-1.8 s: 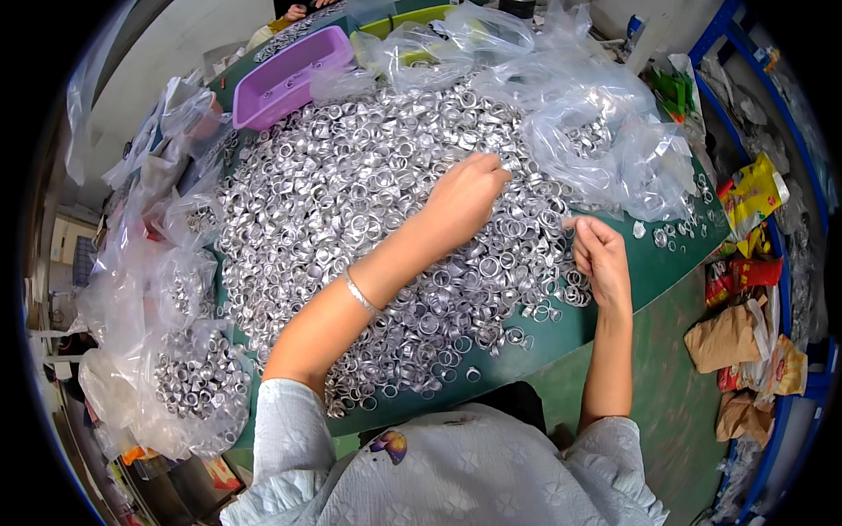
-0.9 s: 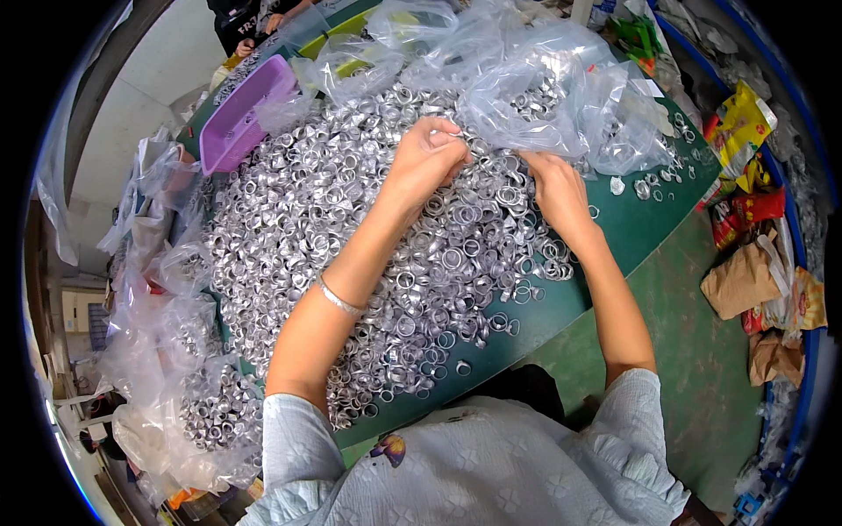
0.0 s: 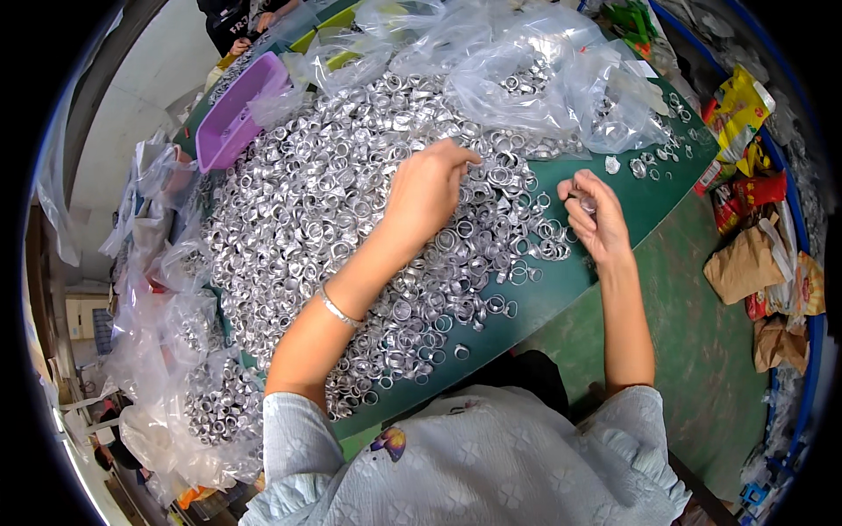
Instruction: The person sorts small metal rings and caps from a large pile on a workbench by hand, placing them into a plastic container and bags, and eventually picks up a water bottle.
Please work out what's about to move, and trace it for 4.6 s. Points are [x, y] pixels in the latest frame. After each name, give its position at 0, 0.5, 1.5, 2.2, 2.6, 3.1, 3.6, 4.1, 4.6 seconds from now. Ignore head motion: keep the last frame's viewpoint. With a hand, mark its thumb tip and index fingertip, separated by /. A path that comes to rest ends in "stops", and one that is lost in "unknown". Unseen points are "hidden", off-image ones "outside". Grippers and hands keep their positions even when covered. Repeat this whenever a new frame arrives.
bunch of silver rings: [587, 205] [558, 186] [579, 208] [562, 235] [529, 251] [519, 264] [504, 307] [487, 349] [477, 380]
small bunch of silver rings: hidden hidden hidden [489, 203] [474, 233] [451, 278] [443, 313] [435, 349] [426, 384]
left hand: [457, 165]/[473, 161] [488, 173]/[499, 160] [461, 273]/[491, 248] [474, 202]/[486, 187] [490, 242]/[503, 226] [489, 275]/[487, 267] [496, 303]/[500, 314] [475, 339]/[487, 358] [469, 385]/[467, 395]
right hand: [579, 174]/[577, 182] [544, 179]/[544, 170] [558, 199]/[559, 190] [530, 225]/[526, 208] [503, 237]/[491, 230] [503, 276]/[508, 245] [491, 321]/[494, 287] [479, 358]/[480, 318] [474, 390]/[471, 361]

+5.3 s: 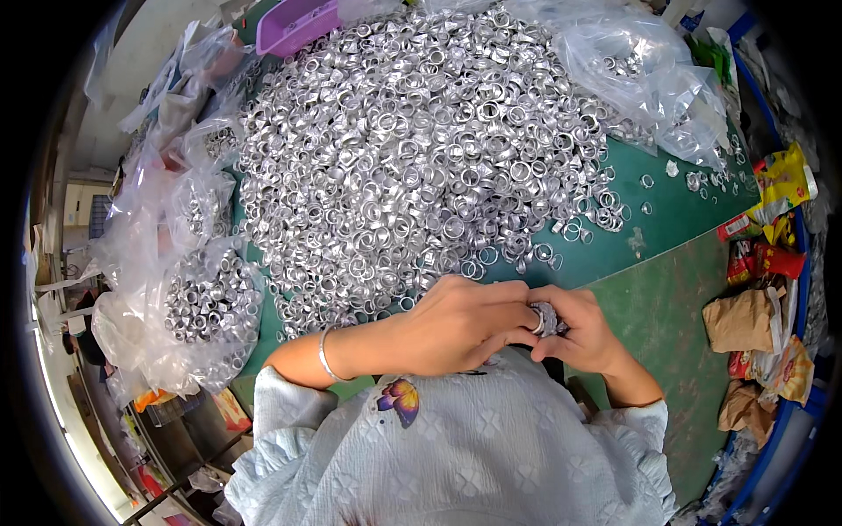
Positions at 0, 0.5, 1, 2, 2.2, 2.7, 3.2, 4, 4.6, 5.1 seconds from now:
bunch of silver rings: [545, 320] [540, 334] [685, 207] [685, 201] [685, 199] [582, 272] [572, 294] [601, 257] [613, 239] [602, 220]
left hand: [521, 333]/[524, 330] [510, 343]/[520, 344] [485, 268]/[493, 263] [482, 267]/[493, 263] [488, 271]/[499, 267] [575, 285]/[573, 259] [565, 317]/[569, 312] [503, 265]/[506, 260] [547, 230]/[533, 231] [524, 220]/[532, 235]
right hand: [519, 358]/[520, 301] [518, 352]/[521, 315] [676, 197]/[691, 214] [664, 175]/[682, 194] [685, 168]/[679, 196] [591, 225]/[564, 273] [579, 289]/[558, 300] [599, 220]/[612, 214] [614, 216]/[609, 224] [595, 183]/[582, 183]

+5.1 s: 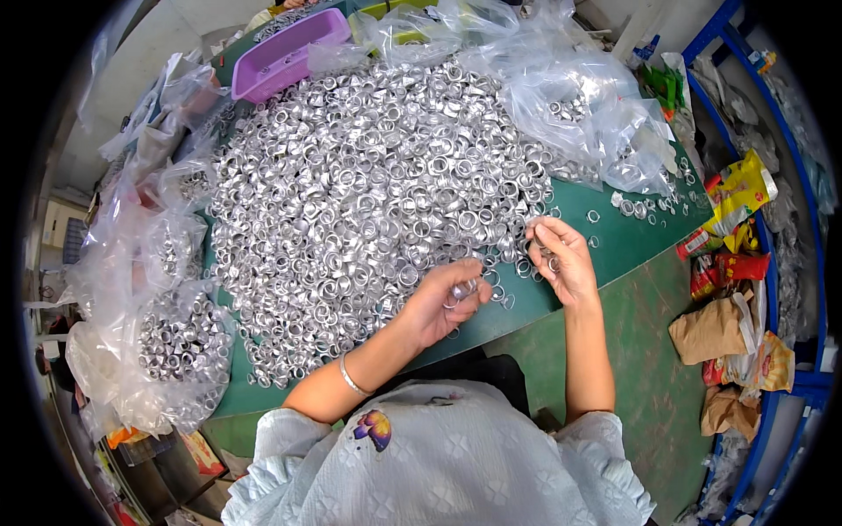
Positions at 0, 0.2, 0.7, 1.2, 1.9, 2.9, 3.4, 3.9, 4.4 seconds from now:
bunch of silver rings: [549, 258] [538, 242] [512, 205] [534, 236] [482, 252] [524, 261] [522, 262] [516, 266] [509, 270]
small bunch of silver rings: [463, 289] [462, 286] hidden hidden [367, 236] [401, 246] [419, 250] [407, 276] [397, 299]
left hand: [474, 264]/[482, 277] [471, 256]/[488, 258] [443, 257]/[457, 237] [416, 217]/[418, 198] [384, 220]/[384, 205] [434, 270]/[439, 260] [432, 239]/[433, 234] [443, 280]/[440, 274] [420, 290]/[418, 290]
right hand: [540, 224]/[529, 225] [531, 209]/[520, 214] [489, 201]/[501, 193] [534, 210]/[523, 208] [456, 248]/[452, 230] [499, 260]/[499, 262] [499, 259]/[501, 253] [475, 273]/[479, 267] [493, 271]/[496, 268]

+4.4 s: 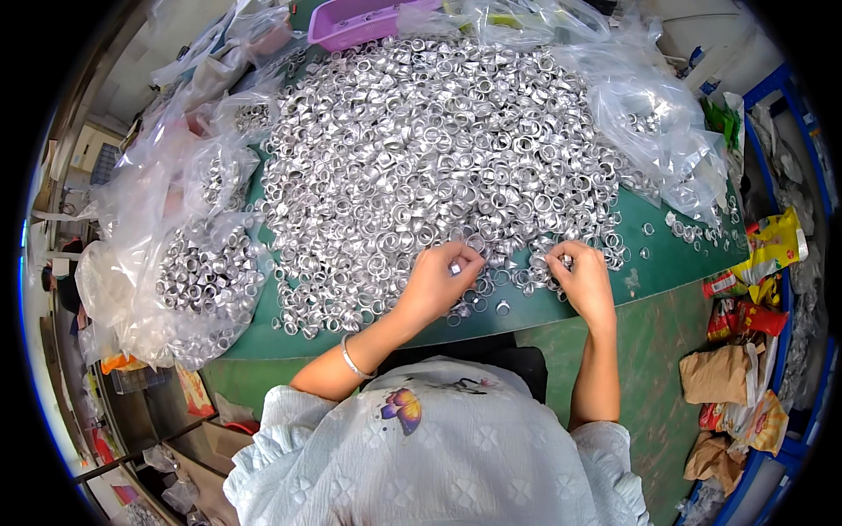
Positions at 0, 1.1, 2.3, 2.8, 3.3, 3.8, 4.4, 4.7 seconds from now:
bunch of silver rings: [566, 262] [547, 237] [506, 241] [509, 243] [483, 251] [455, 260] [411, 287] [311, 277]
small bunch of silver rings: [455, 267] hidden hidden [389, 201] [381, 236] [421, 288] hidden hidden
left hand: [481, 262]/[477, 262] [462, 215]/[461, 202] [439, 206]/[432, 196] [394, 193]/[406, 186] [380, 197]/[395, 218] [419, 255]/[452, 258] [393, 258]/[414, 250] [287, 259]/[300, 245]
right hand: [551, 259]/[554, 257] [537, 223]/[547, 231] [502, 222]/[492, 219] [519, 222]/[495, 209] [436, 209]/[432, 199] [440, 264]/[430, 251] [398, 295]/[405, 263] [442, 264]/[436, 266]

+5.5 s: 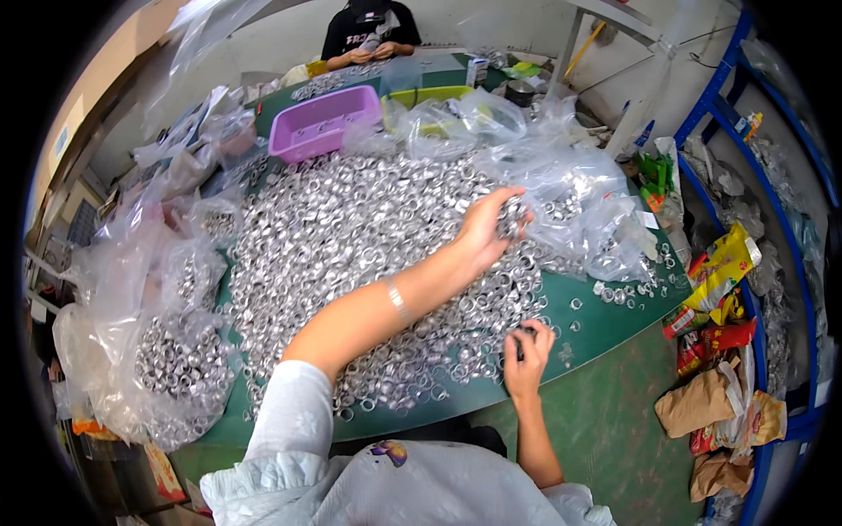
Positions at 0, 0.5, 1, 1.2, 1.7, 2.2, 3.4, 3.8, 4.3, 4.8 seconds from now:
bunch of silver rings: [513, 217] [565, 210] hidden hidden hidden hidden hidden hidden hidden hidden
left hand: [515, 189]/[521, 192] [563, 193]/[570, 193] [408, 332]/[415, 315] [403, 337]/[409, 325] [398, 340]/[419, 311] [399, 377]/[415, 353] [406, 392]/[405, 369] [368, 396]/[368, 382] [389, 395]/[392, 381] [380, 387]/[384, 378]
right hand: [507, 339]/[514, 334] [507, 340]/[516, 332] [490, 307]/[486, 299] [495, 306]/[495, 301] [478, 314]/[482, 304] [491, 322]/[495, 313] [435, 369]/[431, 356] [437, 373]/[435, 366] [450, 353]/[443, 353] [449, 363]/[435, 374]

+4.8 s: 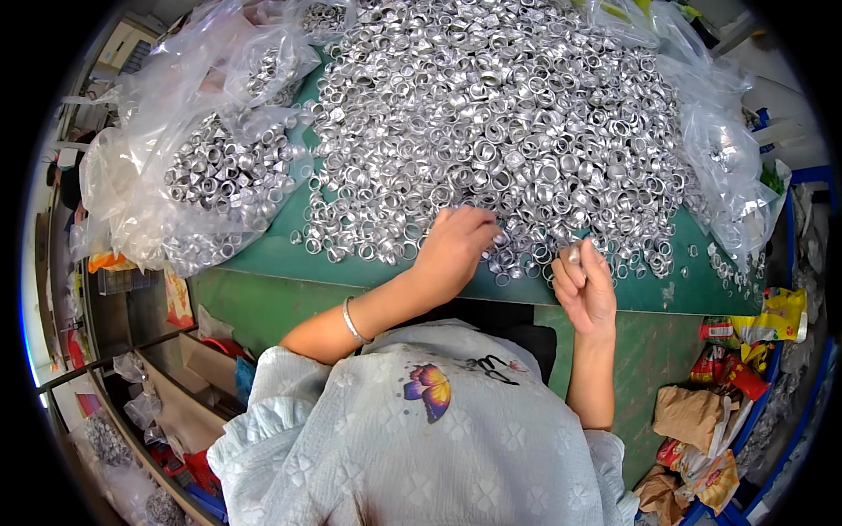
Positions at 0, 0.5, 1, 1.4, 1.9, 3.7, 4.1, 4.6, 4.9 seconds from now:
bunch of silver rings: [575, 258] [571, 246] [568, 235] [565, 227] [587, 232] [544, 200] [496, 195] [548, 186] [529, 194]
small bunch of silver rings: hidden hidden hidden hidden [493, 192] [426, 171] [449, 187] hidden hidden
left hand: [486, 240]/[497, 232] [465, 256]/[469, 233] [468, 252]/[468, 232] [499, 226]/[503, 206] [491, 195]/[495, 183] [444, 167]/[448, 162] [462, 176]/[466, 165] [418, 141]/[418, 125] [407, 167]/[410, 155]
right hand: [586, 245]/[567, 250] [518, 238]/[516, 223] [532, 238]/[538, 233] [560, 228]/[559, 220] [573, 220]/[581, 209] [538, 174]/[525, 162] [491, 170]/[484, 172] [559, 154]/[551, 188] [512, 156]/[494, 157]

